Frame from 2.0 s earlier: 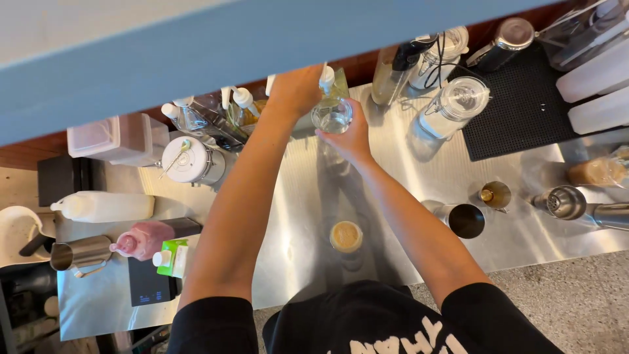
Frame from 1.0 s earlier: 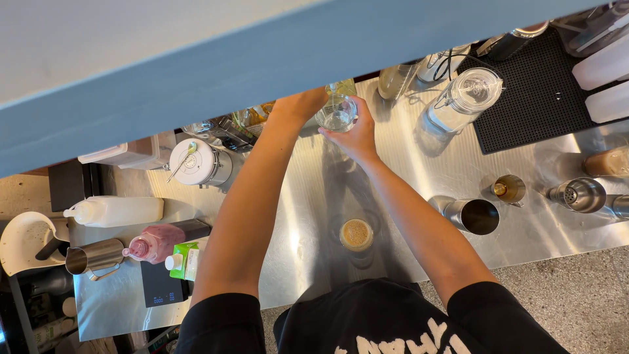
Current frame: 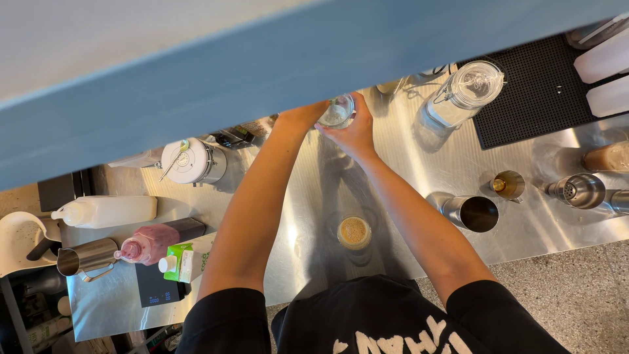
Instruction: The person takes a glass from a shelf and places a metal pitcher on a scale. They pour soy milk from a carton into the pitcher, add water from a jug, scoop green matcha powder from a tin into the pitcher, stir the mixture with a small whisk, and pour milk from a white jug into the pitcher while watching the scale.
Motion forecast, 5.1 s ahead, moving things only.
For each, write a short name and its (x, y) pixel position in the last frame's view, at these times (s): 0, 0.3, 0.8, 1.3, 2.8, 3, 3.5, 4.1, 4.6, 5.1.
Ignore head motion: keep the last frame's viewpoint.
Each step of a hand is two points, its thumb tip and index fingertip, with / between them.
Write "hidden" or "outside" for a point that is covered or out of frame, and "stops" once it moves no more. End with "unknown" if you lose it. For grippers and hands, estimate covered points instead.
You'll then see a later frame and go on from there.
clear drinking glass: (336, 112) (336, 109) (327, 142) (294, 242) (27, 333) (40, 310) (40, 302) (59, 276) stops
small metal pitcher: (87, 257) (87, 257) (87, 257) (87, 257) (87, 257) (82, 236) (87, 247) outside outside outside
left hand: (320, 89)/(327, 74) (320, 95)/(331, 58) (294, 180)/(293, 148) (270, 293)/(270, 285) (51, 335)/(16, 320) (60, 316)/(28, 300) (60, 316)/(27, 291) (87, 335)/(76, 324) outside outside
right hand: (317, 125)/(338, 97) (316, 125)/(340, 93) (313, 159)/(330, 123) (288, 260)/(292, 219) (29, 349)/(23, 307) (60, 276)/(73, 254) (68, 289)/(65, 290) outside (298, 343)/outside outside

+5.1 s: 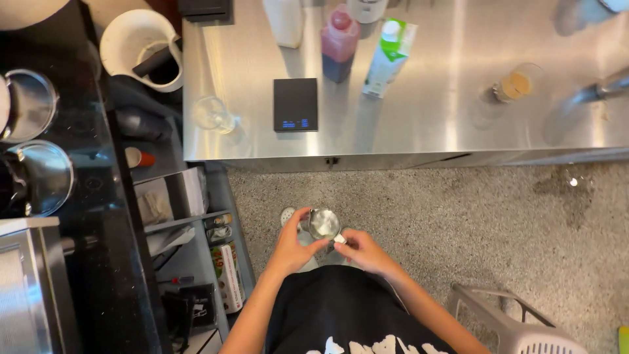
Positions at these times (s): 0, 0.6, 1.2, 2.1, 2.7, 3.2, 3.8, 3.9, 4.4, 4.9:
clear drinking glass: (212, 114) (212, 114) (212, 114) (198, 124) (174, 118) (87, 85) (159, 106) (162, 102) (192, 74) (238, 43)
small metal pitcher: (322, 224) (276, 100) (250, 81) stops
left hand: (326, 243)/(310, 208) (264, 189)/(263, 187) (247, 184)/(246, 182) (217, 145)/(182, 118) (211, 140)/(174, 106) (198, 146)/(147, 96) (221, 155)/(174, 100) (228, 155)/(182, 100) (264, 159)/(228, 97) (297, 158)/(272, 91)
right hand: (338, 245)/(339, 249) (304, 128)/(303, 137) (295, 152)/(301, 132) (279, 192)/(275, 181) (269, 182)/(261, 176) (274, 175)/(265, 155) (283, 166)/(282, 155) (285, 168)/(285, 158) (302, 168)/(305, 158) (328, 168)/(332, 160)

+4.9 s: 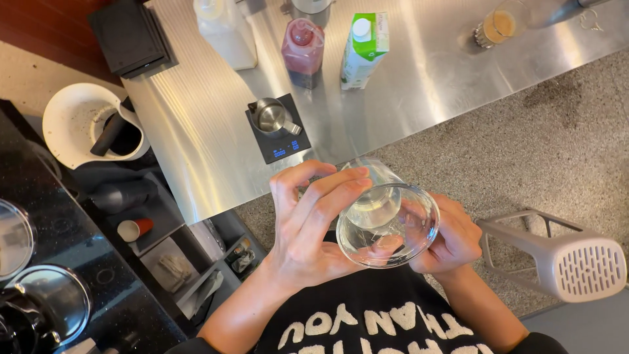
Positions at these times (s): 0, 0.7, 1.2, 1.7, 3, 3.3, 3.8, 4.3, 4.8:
clear drinking glass: (383, 214) (457, 147) (447, 104) (483, 79) (554, 29) stops
left hand: (403, 237)/(359, 182) (442, 176)/(441, 121) (430, 127)/(423, 88) (464, 105)/(455, 70) (316, 200)/(343, 194) (230, 268)/(264, 231) (236, 258)/(237, 255) (262, 142)/(256, 153) outside
right hand: (408, 210)/(410, 200) (434, 182)/(459, 147) (420, 164)/(431, 140) (457, 117)/(449, 109) (325, 227)/(315, 204) (269, 237)/(256, 211) (234, 256)/(225, 272) (463, 7)/(461, 10) outside

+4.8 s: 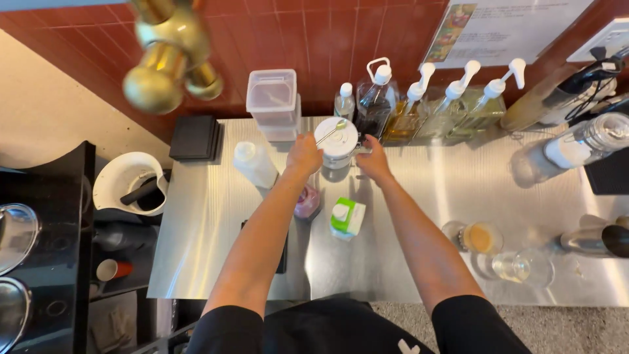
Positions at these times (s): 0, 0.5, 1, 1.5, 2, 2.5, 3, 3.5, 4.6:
white matcha tin: (336, 150) (338, 158) (350, 176) (361, 271) (373, 258) (381, 260) (388, 258) (385, 261) (366, 251)
round white tin lid: (336, 137) (342, 148) (365, 172) (380, 274) (391, 253) (400, 245) (399, 242) (398, 244) (428, 255)
small metal spoon: (330, 133) (323, 138) (356, 147) (389, 283) (329, 257) (333, 253) (321, 253) (340, 251) (356, 275)
left hand: (322, 151)/(311, 139) (320, 160)/(314, 149) (337, 156)/(343, 150) (364, 309)/(368, 307) (334, 266)/(329, 269) (351, 263)/(353, 261) (356, 261)/(343, 265) (362, 275)/(355, 267) (335, 294)/(340, 287)
right hand: (358, 155)/(366, 135) (353, 162)/(360, 150) (368, 197)/(375, 188) (383, 305)/(390, 286) (414, 264)/(416, 250) (396, 262)/(412, 233) (401, 260)/(419, 233) (389, 286)/(374, 237) (442, 267)/(410, 264)

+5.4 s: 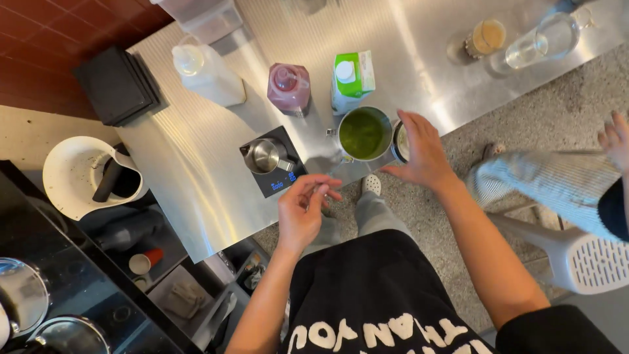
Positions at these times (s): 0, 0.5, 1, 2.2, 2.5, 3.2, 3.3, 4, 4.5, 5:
white matcha tin: (364, 134) (364, 161) (380, 184) (364, 173) (363, 170) (357, 170) (357, 170) (356, 171) stops
round white tin lid: (402, 142) (431, 178) stops
small metal spoon: (335, 170) (351, 180) (356, 214) (349, 212) (345, 203) (344, 192) (346, 193) (348, 190) (328, 189) (330, 194)
left hand: (326, 186)/(330, 179) (338, 189)/(341, 182) (354, 225)/(349, 222) (356, 221)/(354, 209) (342, 201)/(337, 193) (338, 201)/(333, 200) (339, 199)/(335, 199) (325, 199)/(322, 201) (303, 199)/(299, 199) (304, 201)/(299, 202)
right hand: (382, 169)/(401, 110) (368, 187)/(374, 136) (390, 214)/(384, 162) (364, 208)/(369, 157) (367, 207)/(367, 155) (362, 204)/(359, 163) (363, 205)/(358, 162) (354, 211)/(360, 159) (343, 217)/(352, 158) (344, 220)/(348, 162)

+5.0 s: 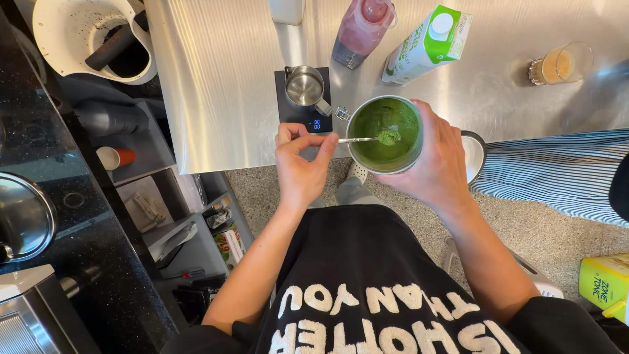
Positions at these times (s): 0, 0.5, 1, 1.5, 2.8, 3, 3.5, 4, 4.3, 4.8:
white matcha tin: (385, 134) (384, 131) (398, 126) (396, 125) (389, 128) (388, 128) (385, 125) (383, 120) (399, 118) (408, 121)
small metal spoon: (366, 140) (368, 131) (333, 111) (310, 97) (372, 143) (374, 144) (376, 137) (354, 122) (334, 105) (306, 92)
left hand: (336, 140)/(329, 141) (335, 129)/(327, 132) (298, 116)/(294, 123) (309, 111)/(301, 107) (360, 149)/(354, 144) (363, 148)/(356, 146) (349, 134)/(341, 137) (322, 118)/(315, 122) (297, 105)/(292, 111) (304, 104)/(298, 102)
right hand: (373, 170)/(408, 102) (375, 168)/(412, 99) (373, 154)/(421, 104) (373, 158)/(418, 102) (373, 157)/(427, 100) (373, 158)/(425, 101) (369, 157)/(420, 94) (362, 152)/(410, 93) (375, 148)/(430, 94) (385, 153)/(443, 98)

